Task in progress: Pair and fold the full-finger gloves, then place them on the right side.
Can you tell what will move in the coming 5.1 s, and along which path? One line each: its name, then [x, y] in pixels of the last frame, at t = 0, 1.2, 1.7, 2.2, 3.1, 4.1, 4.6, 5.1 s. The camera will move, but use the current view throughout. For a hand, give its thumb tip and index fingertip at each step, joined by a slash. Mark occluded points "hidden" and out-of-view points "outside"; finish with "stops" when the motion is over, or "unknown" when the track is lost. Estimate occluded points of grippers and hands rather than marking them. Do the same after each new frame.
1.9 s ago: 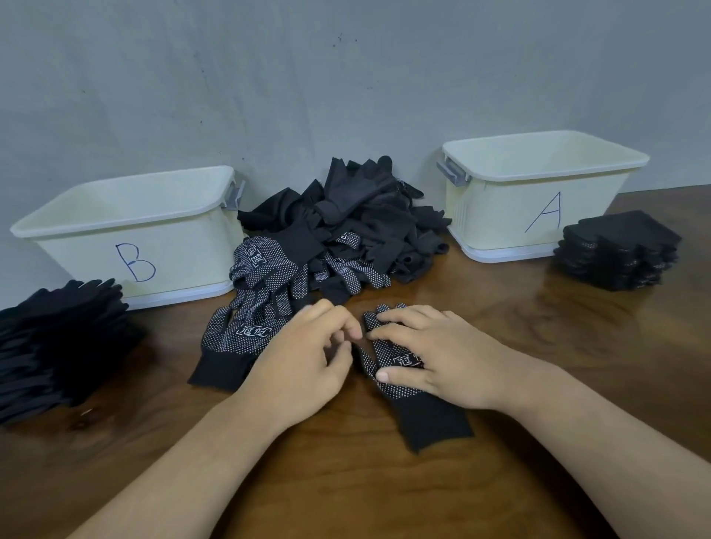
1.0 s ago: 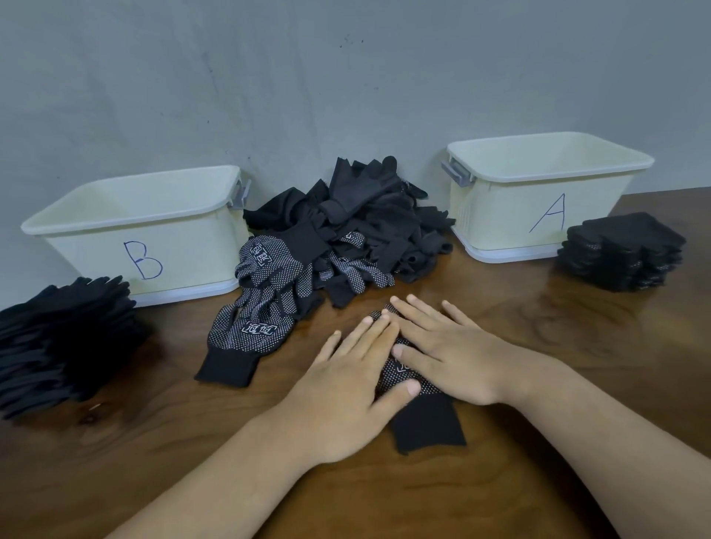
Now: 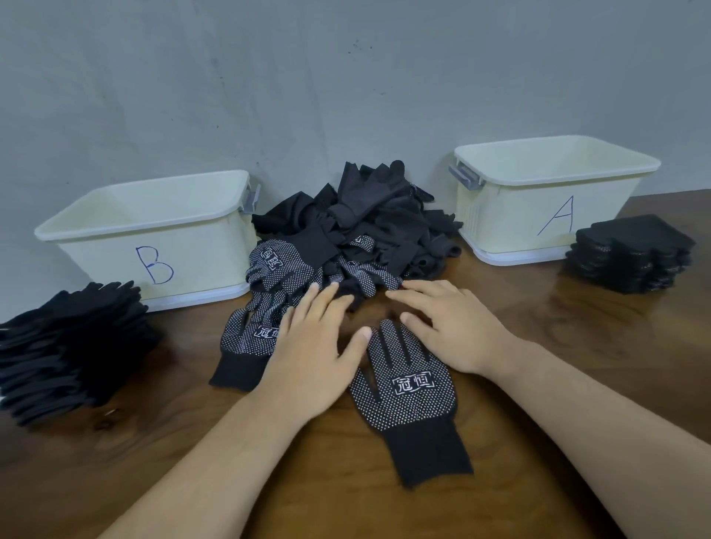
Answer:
black glove with white grip dots: [412, 398] [409, 390] [420, 414] [402, 436] stops
black glove with white grip dots: [362, 275] [390, 292] [422, 321] [403, 287] [405, 293] [387, 352] [401, 397] [404, 398]
left hand: [368, 321]/[355, 289] [409, 360]/[384, 328] [438, 413]/[422, 362] [357, 279]/[379, 278] [317, 273]/[329, 300] [338, 295]/[319, 334] [346, 335]/[353, 344] [376, 448]/[350, 367]
right hand: [404, 311]/[388, 288] [405, 304]/[408, 276] [413, 297]/[417, 290] [413, 265]/[409, 268] [416, 236]/[401, 225] [410, 349]/[402, 348] [427, 460]/[391, 425] [423, 432]/[395, 399]

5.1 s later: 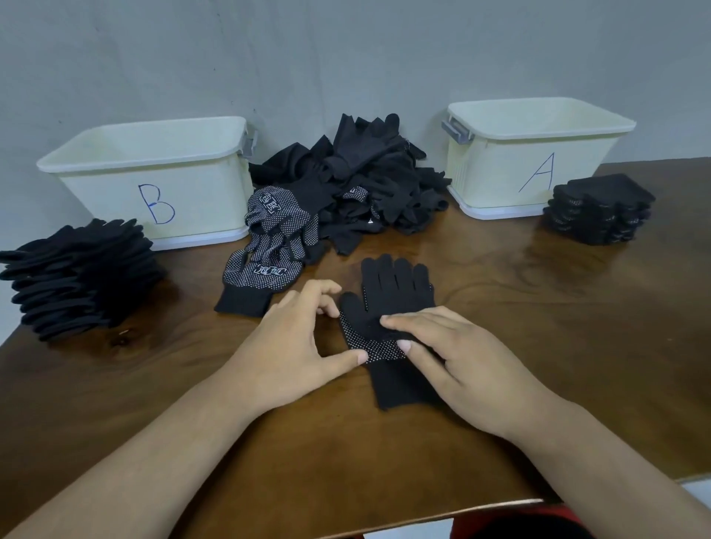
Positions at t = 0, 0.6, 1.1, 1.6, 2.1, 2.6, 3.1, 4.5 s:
black glove with white grip dots: [384, 352] [384, 352] [384, 352] [384, 352] [384, 352] [384, 352] [384, 352] [404, 364]
black glove with white grip dots: [391, 308] [394, 318] [398, 327] [399, 339] [399, 343] [408, 348] [408, 347] [404, 335]
left hand: [365, 357]/[344, 293] [366, 359]/[351, 301] [353, 349]/[354, 347] [356, 357]/[371, 350] [349, 356]/[363, 358] [405, 399]/[398, 352] [404, 397]/[398, 347] [379, 353]/[390, 352]
right hand: [405, 339]/[383, 318] [403, 357]/[382, 345] [408, 375]/[380, 344] [432, 365]/[415, 353] [445, 371]/[416, 373] [453, 350]/[433, 360] [412, 311]/[386, 286] [416, 394]/[409, 379]

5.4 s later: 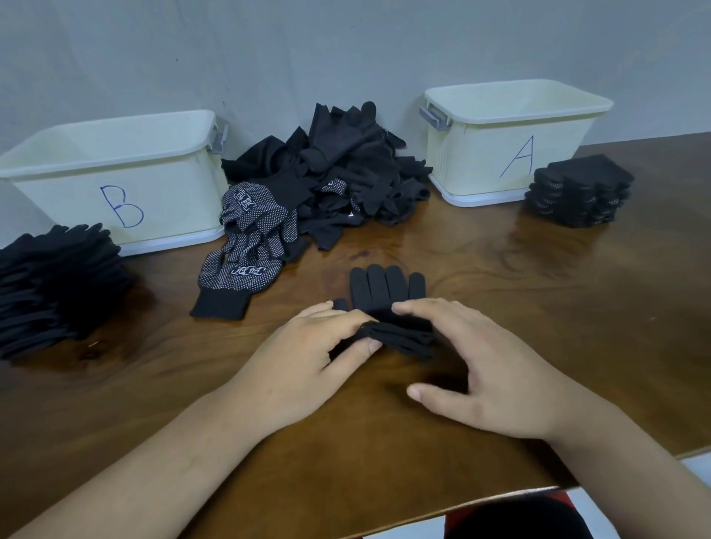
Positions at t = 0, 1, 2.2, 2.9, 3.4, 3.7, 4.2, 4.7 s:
black glove with white grip dots: [391, 336] [392, 338] [403, 339] [482, 264] [547, 194] [604, 153] [606, 150] [594, 165]
black glove with white grip dots: [389, 320] [392, 329] [397, 326] [465, 261] [531, 195] [592, 150] [598, 148] [588, 162]
left hand: [379, 336]/[383, 334] [380, 335]/[364, 290] [393, 334]/[389, 323] [423, 235]/[446, 234] [483, 193]/[497, 177] [540, 157]/[561, 135] [552, 136]/[574, 137] [546, 155]/[560, 156]
right hand: [409, 385]/[393, 311] [415, 328]/[417, 322] [406, 338]/[391, 329] [468, 239]/[458, 234] [546, 192]/[554, 163] [613, 147]/[613, 129] [614, 143]/[611, 132] [604, 158]/[604, 152]

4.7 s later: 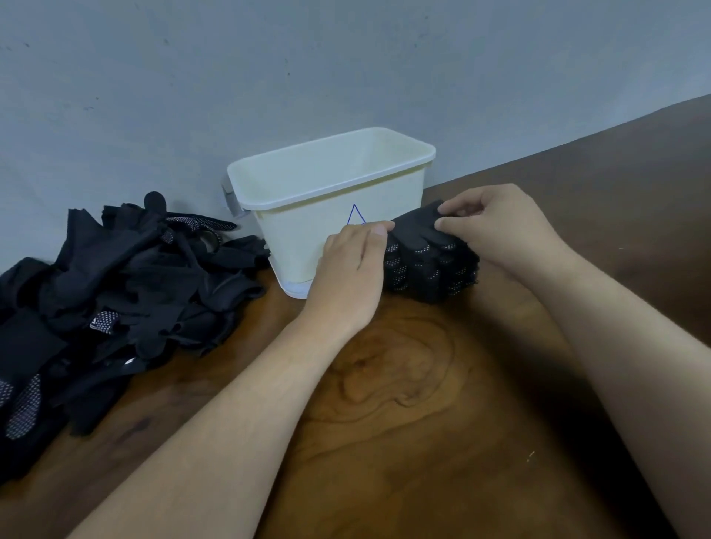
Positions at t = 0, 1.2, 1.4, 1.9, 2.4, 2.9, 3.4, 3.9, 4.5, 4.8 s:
black glove with white grip dots: [422, 236] [389, 248] [389, 248] hidden hidden hidden hidden hidden hidden hidden
black glove with white grip dots: hidden hidden hidden hidden [159, 307] [73, 381] [171, 403] [3, 388] outside outside
left hand: [369, 228]/[392, 222] [17, 521]/[37, 510] outside outside outside outside [9, 503]/[24, 491] outside outside [19, 519]/[57, 497]
right hand: [440, 217]/[440, 208] [179, 404]/[173, 390] [134, 397]/[128, 376] [128, 360]/[107, 337] [150, 337]/[150, 330] [101, 424]/[96, 434] [166, 397]/[192, 385] outside [60, 508]/[9, 532] outside/[65, 512]

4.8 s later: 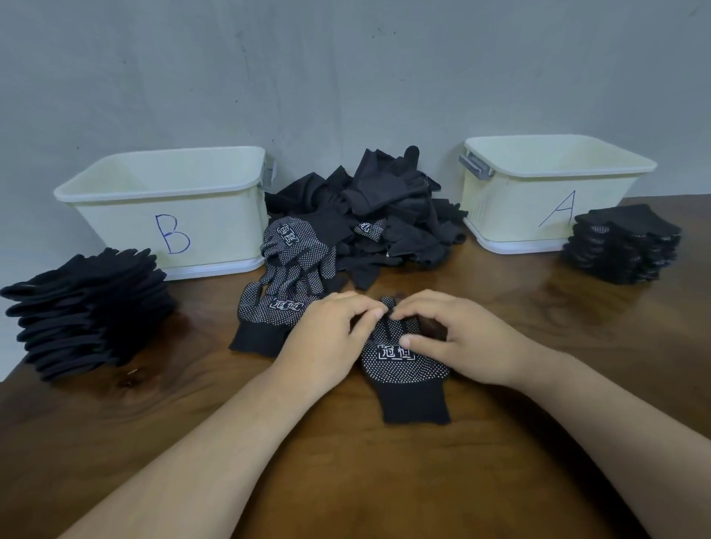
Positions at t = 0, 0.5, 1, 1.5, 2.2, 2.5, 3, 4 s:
black glove with white grip dots: [402, 360] [404, 359] [404, 369] [400, 373] stops
black glove with white grip dots: [300, 239] [300, 239] [300, 239] [300, 239] [300, 239] [300, 239] [298, 239] [383, 212]
left hand: [379, 310]/[390, 308] [405, 370]/[391, 302] [401, 385]/[390, 305] [403, 418]/[390, 309] [332, 283]/[341, 280] [310, 267]/[319, 267] [315, 282]/[325, 275] [322, 266]/[330, 295]
right hand: [401, 341]/[391, 319] [406, 362]/[391, 304] [430, 337]/[414, 293] [413, 378]/[393, 309] [408, 322]/[392, 283] [366, 265]/[357, 248] [332, 221]/[340, 226] [391, 166]/[389, 161]

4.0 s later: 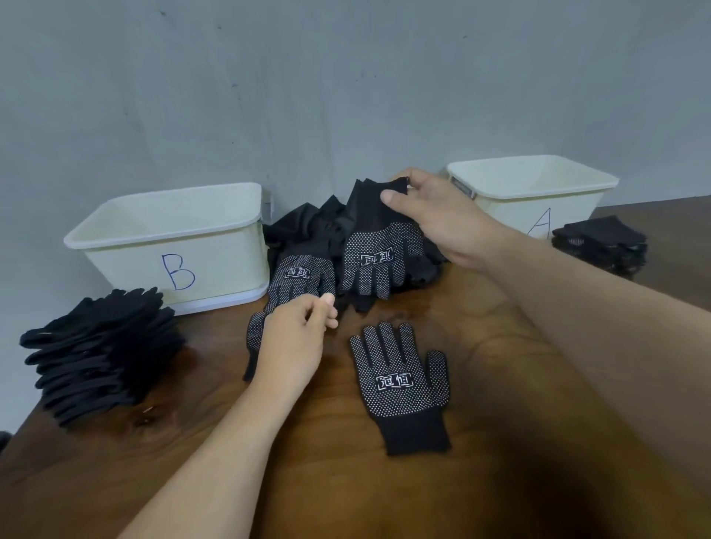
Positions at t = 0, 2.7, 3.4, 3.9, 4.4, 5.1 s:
black glove with white grip dots: [380, 241] [415, 345] [424, 358] [415, 359] [418, 357] [422, 364]
left hand: [325, 293]/[334, 320] [401, 375]/[382, 318] [403, 380]/[408, 381] [396, 376]/[403, 371] [399, 384]/[406, 383] [424, 393]/[409, 369]
right hand: [384, 199]/[382, 195] [433, 399]/[395, 356] [445, 322]/[439, 327] [452, 423]/[437, 390] [449, 392]/[452, 393] [428, 352]/[403, 320]

